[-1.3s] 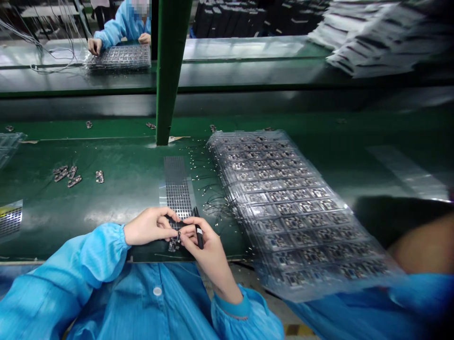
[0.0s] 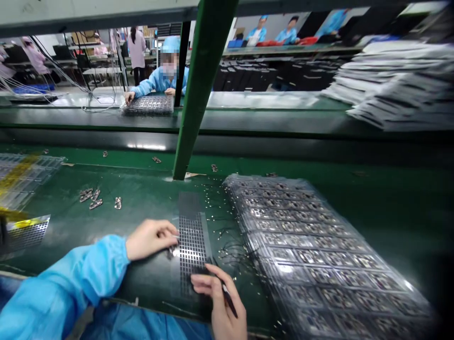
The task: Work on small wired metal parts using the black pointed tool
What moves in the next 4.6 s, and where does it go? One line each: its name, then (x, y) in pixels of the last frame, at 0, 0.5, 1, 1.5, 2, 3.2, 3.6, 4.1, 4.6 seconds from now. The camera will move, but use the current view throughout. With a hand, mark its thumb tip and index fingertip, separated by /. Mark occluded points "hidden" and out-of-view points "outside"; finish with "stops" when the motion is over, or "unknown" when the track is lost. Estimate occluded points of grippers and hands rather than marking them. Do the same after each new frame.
black pointed tool: (227, 295) (223, 291) (218, 288) (214, 285) (235, 274) (207, 275) (211, 275) stops
small wired metal part: (172, 249) (138, 192) (118, 158) stops
small wired metal part: (156, 160) (156, 160) (165, 184) (174, 212) (186, 234) (186, 269) (184, 271) (185, 274) (185, 278)
left hand: (176, 239)/(178, 235) (135, 154)/(130, 150) (148, 154)/(148, 156) (169, 206)/(170, 204) (183, 239)/(177, 237) (191, 261)/(192, 258) (187, 256)/(187, 258) (185, 259)/(185, 261) (186, 263)/(187, 265)

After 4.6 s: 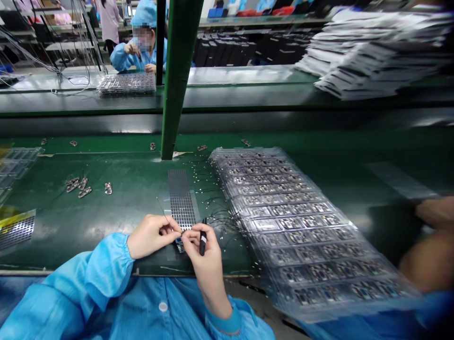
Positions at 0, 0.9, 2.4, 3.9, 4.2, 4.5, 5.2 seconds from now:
black pointed tool: (203, 237) (213, 257) (211, 256) (209, 247) (210, 248) stops
small wired metal part: (179, 244) (177, 261) stops
left hand: (179, 232)/(180, 234) (182, 250)/(179, 254) (182, 252)/(176, 255) (182, 246)/(178, 251) stops
right hand: (183, 235)/(192, 230) (200, 249)/(193, 245) (196, 248)/(202, 259) (196, 239)/(200, 249) (196, 241)/(200, 249) stops

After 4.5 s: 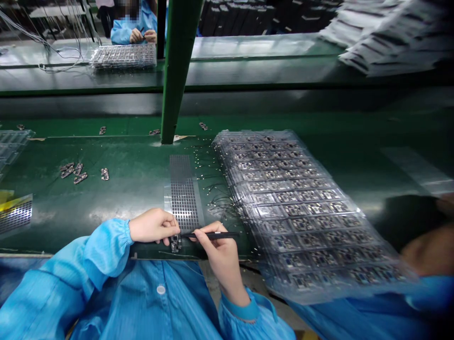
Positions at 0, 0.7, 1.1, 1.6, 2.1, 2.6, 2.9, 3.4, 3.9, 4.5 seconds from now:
black pointed tool: (209, 235) (208, 237) (209, 236) (216, 234) (205, 234) (203, 233) (204, 232) (203, 234) (199, 235) hidden
small wired metal part: (176, 243) (176, 243) (177, 244) (178, 239) (179, 238) (178, 240) (178, 240) (177, 241) (176, 239) (141, 156)
left hand: (181, 231)/(176, 236) (181, 231)/(177, 236) (182, 234)/(177, 236) (180, 227)/(178, 230) (179, 228)/(184, 229) (178, 230)/(185, 220) (177, 229)/(184, 220) (177, 231)/(184, 221) (177, 230)/(186, 221) (145, 154)/(147, 155)
right hand: (195, 228)/(199, 236) (196, 229)/(199, 237) (195, 229)/(198, 237) (209, 227)/(200, 224) (183, 230)/(188, 228) (183, 228)/(189, 228) (183, 229)/(189, 228) (182, 232)/(187, 229) (182, 234)/(186, 228) unknown

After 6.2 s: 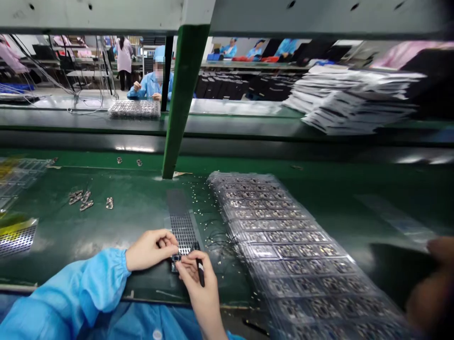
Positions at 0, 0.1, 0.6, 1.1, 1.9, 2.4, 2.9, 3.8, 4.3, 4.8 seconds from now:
black pointed tool: (199, 265) (195, 267) (196, 264) (196, 262) (223, 280) (212, 268) (212, 269) (219, 273) (210, 270) (209, 270)
small wired metal part: (176, 262) (172, 265) (172, 262) (172, 265) (176, 278) (174, 277) (176, 276) (177, 272) stops
left hand: (177, 251)/(177, 250) (178, 254)/(178, 252) (176, 253)/(175, 253) (175, 257)/(175, 258) (181, 269)/(179, 275) (181, 270)/(177, 275) (181, 269)/(177, 274) (183, 263)/(176, 268) stops
right hand: (178, 261)/(186, 258) (174, 263)/(183, 262) (175, 262)/(185, 263) (178, 261)/(185, 260) (212, 271)/(203, 263) (198, 260)/(203, 269) (197, 260)/(205, 270) (207, 262)/(210, 270) (198, 262)/(202, 269) (197, 261)/(201, 267)

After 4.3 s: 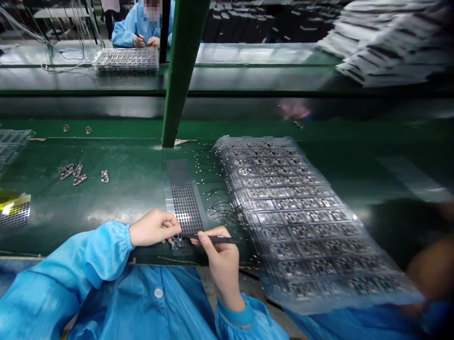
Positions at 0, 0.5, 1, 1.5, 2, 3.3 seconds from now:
black pointed tool: (211, 238) (211, 238) (210, 238) (210, 238) (217, 242) (201, 233)
left hand: (182, 230)/(176, 234) (182, 230)/(176, 234) (182, 230)/(176, 234) (183, 232)/(177, 234) (179, 228)/(175, 232) (179, 235)/(183, 220)
right hand: (199, 231)/(203, 237) (198, 230)/(202, 235) (198, 230)/(202, 236) (198, 230)/(202, 236) (203, 231)/(205, 238) (181, 234)/(186, 226)

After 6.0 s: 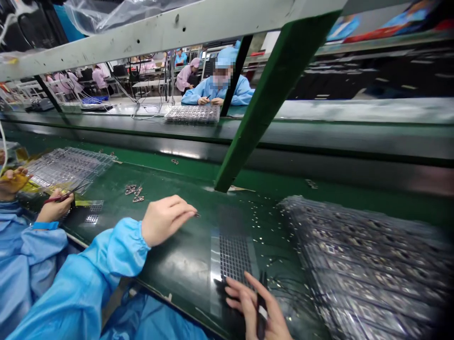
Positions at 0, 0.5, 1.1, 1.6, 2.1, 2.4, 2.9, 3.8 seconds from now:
black pointed tool: hidden (312, 328) (256, 294) (252, 296) (253, 296) (256, 299) stops
small wired metal part: (196, 214) (227, 242) (227, 275) (225, 280) (225, 279) (227, 280) stops
left hand: (189, 211)/(193, 211) (225, 247)/(217, 250) (225, 267)/(225, 266) (226, 272)/(228, 273) (225, 270)/(229, 273) (225, 269)/(228, 272) (226, 272)/(229, 277) (226, 274)/(223, 276)

